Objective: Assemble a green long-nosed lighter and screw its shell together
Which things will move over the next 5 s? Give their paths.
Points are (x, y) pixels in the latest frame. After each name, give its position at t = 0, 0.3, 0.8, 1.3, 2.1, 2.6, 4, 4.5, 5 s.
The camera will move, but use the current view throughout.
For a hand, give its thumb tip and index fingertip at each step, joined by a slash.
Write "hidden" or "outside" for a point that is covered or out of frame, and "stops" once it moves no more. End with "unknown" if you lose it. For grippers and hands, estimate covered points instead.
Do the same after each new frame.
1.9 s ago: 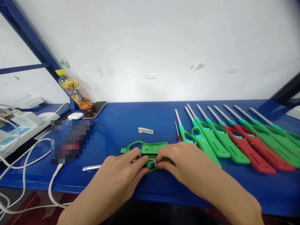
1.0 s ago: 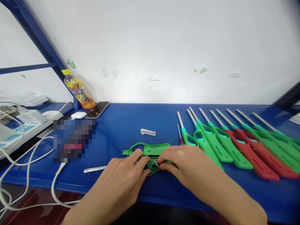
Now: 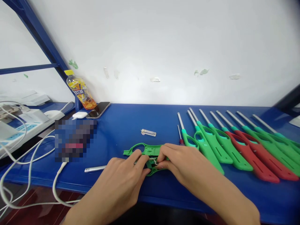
left hand: (142, 167)/(146, 168) (143, 168)/(146, 167) (143, 168)/(147, 168) (145, 168)/(149, 166) (145, 169)/(150, 165) (145, 168)/(150, 164) (145, 168)/(151, 166) (139, 168)/(153, 164) (134, 165)/(148, 168)
right hand: (161, 162)/(163, 168) (162, 160)/(162, 167) (163, 159)/(162, 166) (162, 161)/(159, 169) (161, 160)/(157, 169) (159, 161)/(165, 171) (171, 177)/(161, 178) (168, 152)/(163, 157) (162, 172)/(150, 167)

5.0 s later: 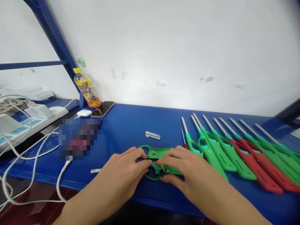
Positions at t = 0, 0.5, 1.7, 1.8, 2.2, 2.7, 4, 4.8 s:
small clear gas tank: (153, 135) (153, 135) (153, 135) (153, 135) (153, 135) (161, 137) (165, 138) (145, 146)
left hand: (140, 167)/(154, 170) (140, 171)/(150, 176) (116, 141)/(122, 143) (118, 141)/(123, 142) (138, 147)/(141, 144) (146, 149)/(151, 131) (128, 139)/(135, 138) (139, 137)/(131, 147)
right hand: (167, 175)/(155, 170) (168, 175)/(160, 170) (167, 157)/(160, 154) (166, 157)/(160, 153) (170, 145)/(161, 135) (165, 142)/(160, 136) (173, 141)/(163, 133) (149, 148)/(138, 146)

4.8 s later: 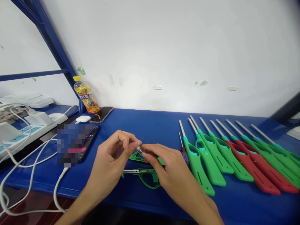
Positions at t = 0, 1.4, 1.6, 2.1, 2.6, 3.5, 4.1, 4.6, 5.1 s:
green lighter body with metal nozzle: (149, 176) (149, 176) (149, 176) (149, 176) (149, 176) (149, 176) (149, 176) (163, 177) (157, 176)
small clear gas tank: (142, 151) (139, 151) (139, 151) (137, 152) (136, 153) (163, 140) (175, 167) (179, 153) (169, 168)
left hand: (135, 142)/(127, 153) (130, 146)/(123, 162) (131, 146)/(123, 161) (129, 149)/(115, 168) (126, 150)/(114, 172) (134, 142)/(139, 139) (154, 169)/(163, 173) (158, 169)/(168, 171) (145, 165)/(154, 170)
right hand: (145, 153)/(134, 151) (140, 154)/(133, 147) (140, 154)/(134, 150) (140, 157)/(135, 157) (140, 160)/(133, 158) (163, 145)/(160, 141) (180, 168)/(171, 167) (180, 161)/(172, 153) (167, 171)/(173, 179)

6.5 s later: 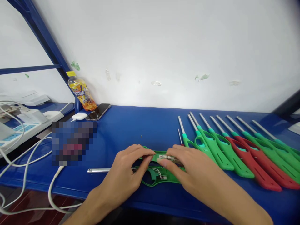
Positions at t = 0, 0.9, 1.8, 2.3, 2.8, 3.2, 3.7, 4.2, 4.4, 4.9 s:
left hand: (150, 156)/(158, 156) (153, 160)/(161, 161) (153, 160)/(160, 160) (151, 158)/(160, 158) (151, 158)/(157, 161) (152, 159)/(158, 163) (152, 158)/(156, 161) (151, 158)/(155, 162) (152, 157)/(156, 161) (154, 161)/(158, 163)
right hand: (160, 159)/(168, 169) (162, 163)/(161, 167) (162, 163)/(165, 171) (163, 164)/(164, 170) (161, 163)/(164, 170) (161, 163)/(165, 172) (165, 161)/(161, 162) (162, 160)/(162, 168) (164, 160)/(161, 165) (163, 162)/(160, 166)

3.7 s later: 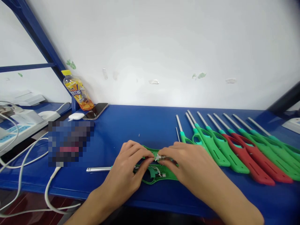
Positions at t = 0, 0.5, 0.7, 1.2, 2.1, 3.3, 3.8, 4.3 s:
small clear gas tank: (165, 159) (163, 160) (164, 160) (165, 159) (162, 160) (171, 165) (172, 169) (170, 171)
left hand: (150, 157)/(155, 160) (149, 157)/(154, 161) (150, 156)/(155, 160) (153, 159)/(156, 162) (149, 156)/(153, 161) (145, 172)/(152, 173) (138, 168)/(151, 172) (136, 169)/(148, 174)
right hand: (163, 159)/(160, 161) (160, 158)/(160, 167) (162, 159)/(160, 164) (162, 160)/(158, 165) (159, 161)/(159, 168) (174, 167)/(167, 170) (181, 170)/(165, 170) (178, 171)/(165, 176)

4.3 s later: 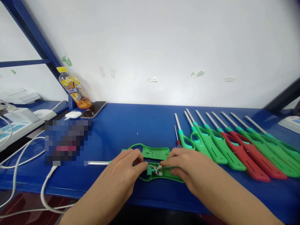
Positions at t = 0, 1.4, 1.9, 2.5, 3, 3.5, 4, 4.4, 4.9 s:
green lighter shell cover: (147, 152) (147, 152) (147, 152) (147, 150) (152, 147) (157, 157) (155, 170) stops
left hand: (133, 167)/(146, 173) (143, 174)/(155, 173) (140, 176)/(156, 173) (148, 175)/(149, 179) (124, 146)/(137, 140) (129, 156)/(139, 151) (127, 166)/(141, 165) (127, 164)/(138, 169) (127, 164)/(138, 170)
right hand: (176, 169)/(163, 174) (173, 171)/(166, 176) (172, 171)/(168, 178) (165, 154)/(158, 153) (174, 143)/(163, 146) (167, 163)/(160, 151) (173, 179)/(163, 169) stops

